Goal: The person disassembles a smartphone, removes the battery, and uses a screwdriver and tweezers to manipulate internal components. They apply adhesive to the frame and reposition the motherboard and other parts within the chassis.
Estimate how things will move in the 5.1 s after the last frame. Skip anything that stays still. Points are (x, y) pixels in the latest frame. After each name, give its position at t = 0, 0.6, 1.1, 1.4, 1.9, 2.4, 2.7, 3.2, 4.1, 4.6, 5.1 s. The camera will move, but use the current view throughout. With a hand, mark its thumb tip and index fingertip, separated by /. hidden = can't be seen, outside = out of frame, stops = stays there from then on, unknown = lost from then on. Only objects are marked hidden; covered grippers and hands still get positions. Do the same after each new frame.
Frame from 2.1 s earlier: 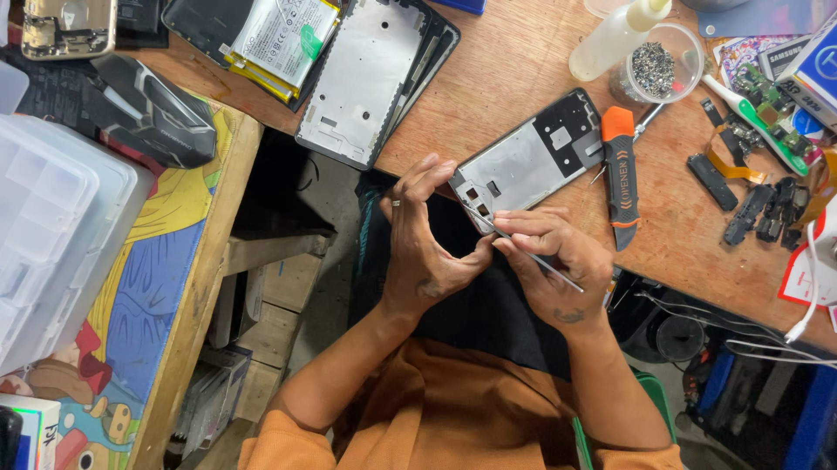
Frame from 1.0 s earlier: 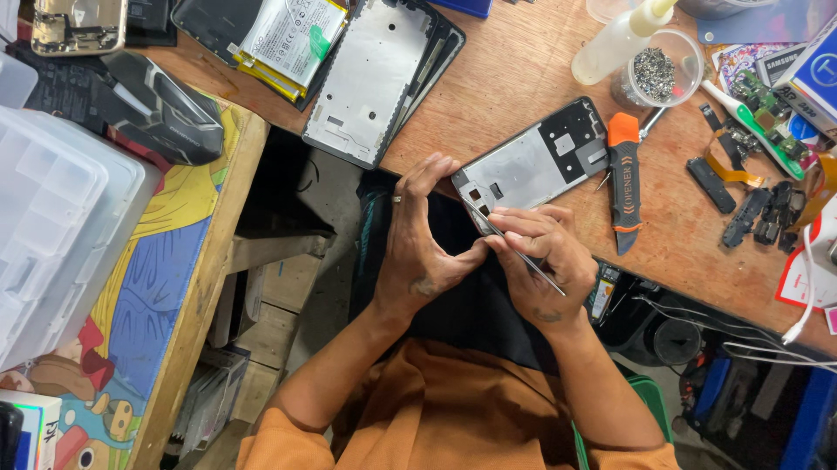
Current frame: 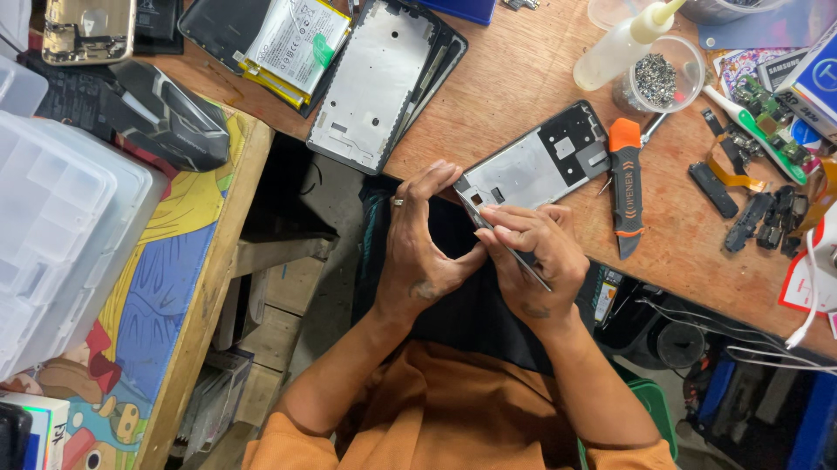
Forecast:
opened smartphone chassis: (535, 167) (537, 166) (539, 166) (537, 165) (540, 166) (514, 174) (520, 174) (529, 173) (540, 172) (540, 174) (520, 181)
metal tweezers: (510, 249) (523, 256) (511, 251) (523, 249) (534, 239) (547, 223) (550, 221) (562, 254) (551, 298) (529, 304) (580, 289)
left hand: (493, 238)/(451, 165) (494, 240)/(449, 163) (500, 239)/(449, 162) (496, 244)/(440, 162) (479, 229)/(446, 165) (482, 231)/(460, 203) (478, 240)/(465, 212) (464, 222)/(479, 216) (484, 223)/(492, 224) (487, 227)/(492, 227) (501, 241)/(499, 236)
right hand: (480, 229)/(498, 234) (494, 243)/(511, 243) (483, 228)/(503, 235) (498, 232)/(518, 237) (507, 225)/(531, 228) (521, 219)/(540, 212) (525, 218)/(543, 210) (532, 245)/(549, 230) (524, 279)/(536, 277) (505, 279)/(519, 286) (562, 284)/(561, 270)

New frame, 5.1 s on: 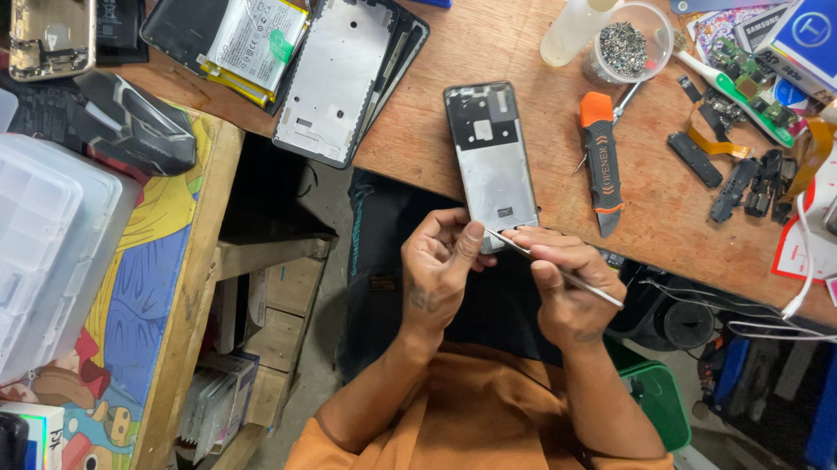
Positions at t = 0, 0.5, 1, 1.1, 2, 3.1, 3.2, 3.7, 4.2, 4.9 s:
opened smartphone chassis: (492, 166) (495, 172) (494, 178) (488, 178) (479, 203) (471, 219) (473, 219) (463, 172) (472, 152) (470, 145)
metal tweezers: (555, 268) (581, 253) (577, 256) (580, 258) (520, 299) (550, 254) (554, 247) (612, 187) (553, 152) (555, 160)
silver screwdriver with red cap: (621, 106) (621, 106) (621, 106) (621, 106) (621, 106) (621, 106) (621, 106) (621, 106) (621, 106) (649, 93)
left hand: (478, 226)/(479, 222) (521, 235)/(503, 221) (505, 232)/(486, 201) (490, 230)/(477, 202) (470, 227)/(495, 210) (470, 229)/(482, 202) (471, 225)/(478, 193) (466, 187)/(438, 104) (486, 188)/(448, 100) (503, 189)/(471, 100)
right hand: (536, 264)/(536, 251) (580, 255)/(567, 232) (570, 257)/(565, 234) (566, 261)/(565, 231) (479, 278)/(501, 279) (504, 247)/(531, 224) (515, 238)/(535, 216) (560, 187)/(567, 172) (541, 173)/(562, 142) (615, 111)/(626, 103)

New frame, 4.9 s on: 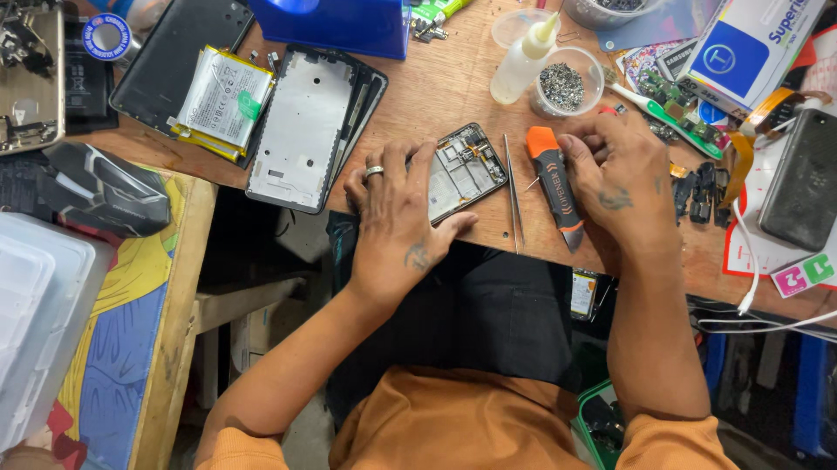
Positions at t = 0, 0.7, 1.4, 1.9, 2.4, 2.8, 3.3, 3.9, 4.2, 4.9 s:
silver screwdriver with red cap: (596, 122) (617, 107) (550, 121) (531, 135) (534, 145) (536, 143) (532, 132) (524, 133) (549, 136) (556, 138)
left hand: (471, 220)/(430, 140) (484, 212)/(454, 141) (487, 202)/(466, 156) (489, 208)/(466, 162) (491, 211)/(470, 165) (492, 210)/(471, 163) (491, 209)/(470, 162) (489, 208)/(468, 160) (488, 206)/(466, 157) (472, 183)/(465, 159)
right hand: (566, 137)/(575, 129) (615, 128)/(622, 104) (531, 137)/(582, 88) (521, 154)/(554, 105) (527, 159)/(562, 120) (527, 160)/(563, 117) (513, 156)/(553, 106) (511, 160)/(545, 110) (530, 152)/(586, 99) (530, 152)/(589, 107)

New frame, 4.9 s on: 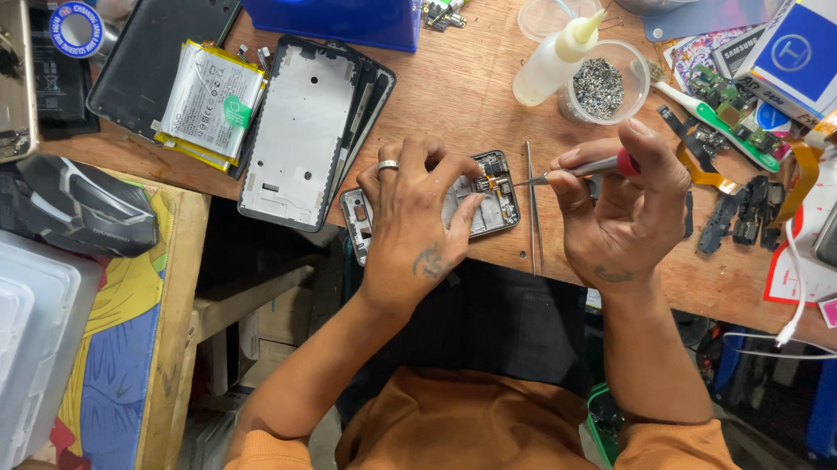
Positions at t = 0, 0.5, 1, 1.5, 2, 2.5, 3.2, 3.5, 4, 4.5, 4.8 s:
opened smartphone chassis: (432, 206) (431, 208) (431, 208) (438, 222) (462, 244) (480, 257) stops
silver screwdriver with red cap: (582, 170) (576, 173) (580, 170) (590, 161) (613, 163) (633, 157) stops
left hand: (482, 205)/(476, 178) (480, 187)/(472, 177) (473, 187)/(477, 170) (468, 196)/(454, 167) (462, 200)/(440, 144) (474, 217)/(446, 160) (478, 228)/(450, 166) stops
right hand: (550, 176)/(624, 136) (543, 180)/(618, 129) (547, 177)/(622, 129) (583, 173)/(600, 149) (598, 167)/(612, 150) (493, 223)/(503, 193) (483, 195)/(489, 187) (484, 195)/(487, 187) (473, 188)/(480, 173) (482, 178)/(490, 168) (485, 179)/(492, 168)

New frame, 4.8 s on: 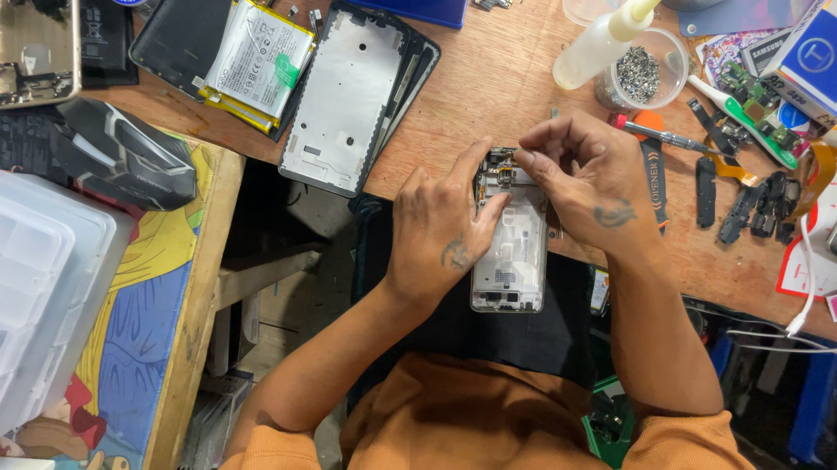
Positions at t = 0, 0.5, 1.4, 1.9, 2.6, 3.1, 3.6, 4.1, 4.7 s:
silver screwdriver with red cap: (671, 137) (671, 137) (671, 137) (671, 137) (671, 137) (671, 137) (668, 137) (701, 135) (612, 148)
small orange flex cable: hidden (520, 117) (476, 70) stops
left hand: (508, 201)/(482, 139) (504, 192)/(479, 149) (478, 176)/(474, 153) (483, 172)/(480, 130) (493, 168)/(493, 137) (490, 166)/(492, 134) (481, 186)/(489, 130) (499, 208)/(489, 129) (509, 207)/(498, 126)
right hand: (519, 156)/(527, 146) (528, 123)/(532, 111) (533, 175)/(532, 156) (519, 188)/(529, 160) (518, 190)/(526, 156) (521, 191)/(528, 155) (678, 154)/(691, 129) (669, 155)/(707, 138) (576, 163)/(677, 107)

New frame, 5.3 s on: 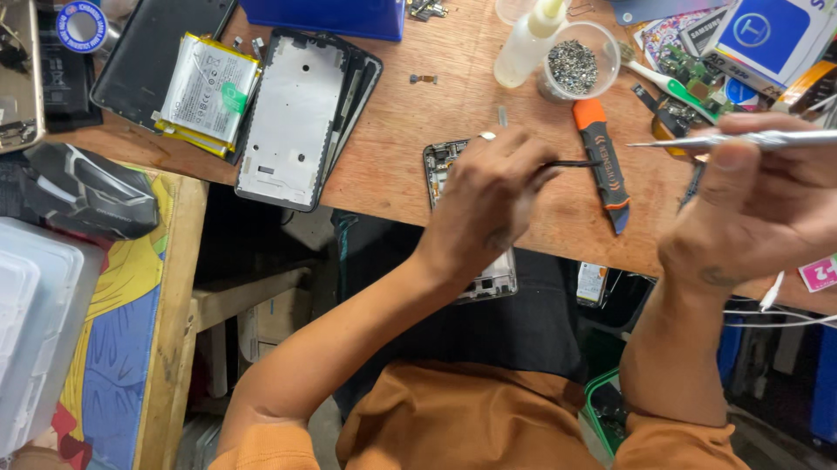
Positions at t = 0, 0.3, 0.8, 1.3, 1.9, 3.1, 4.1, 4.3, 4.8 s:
silver screwdriver with red cap: (745, 141) (791, 196) (644, 161) (506, 148) (498, 149) (483, 153) (495, 147) stops
black plastic speaker module: (565, 163) (584, 160) (615, 154) (648, 149) stops
left hand: (554, 173)/(548, 164) (636, 162)/(642, 145) (418, 151)/(459, 130) (417, 160)/(432, 146) (416, 159)/(432, 145) (415, 158)/(432, 142) (411, 150)/(423, 132) (416, 156)/(418, 142) (429, 163)/(423, 161)
right hand: (725, 148)/(768, 133) (792, 197)/outside (608, 178)/(741, 133) (482, 165)/(536, 105) (477, 163)/(523, 107) (466, 181)/(487, 125) (491, 160)/(508, 112) (487, 163)/(504, 119) (484, 166)/(513, 106)

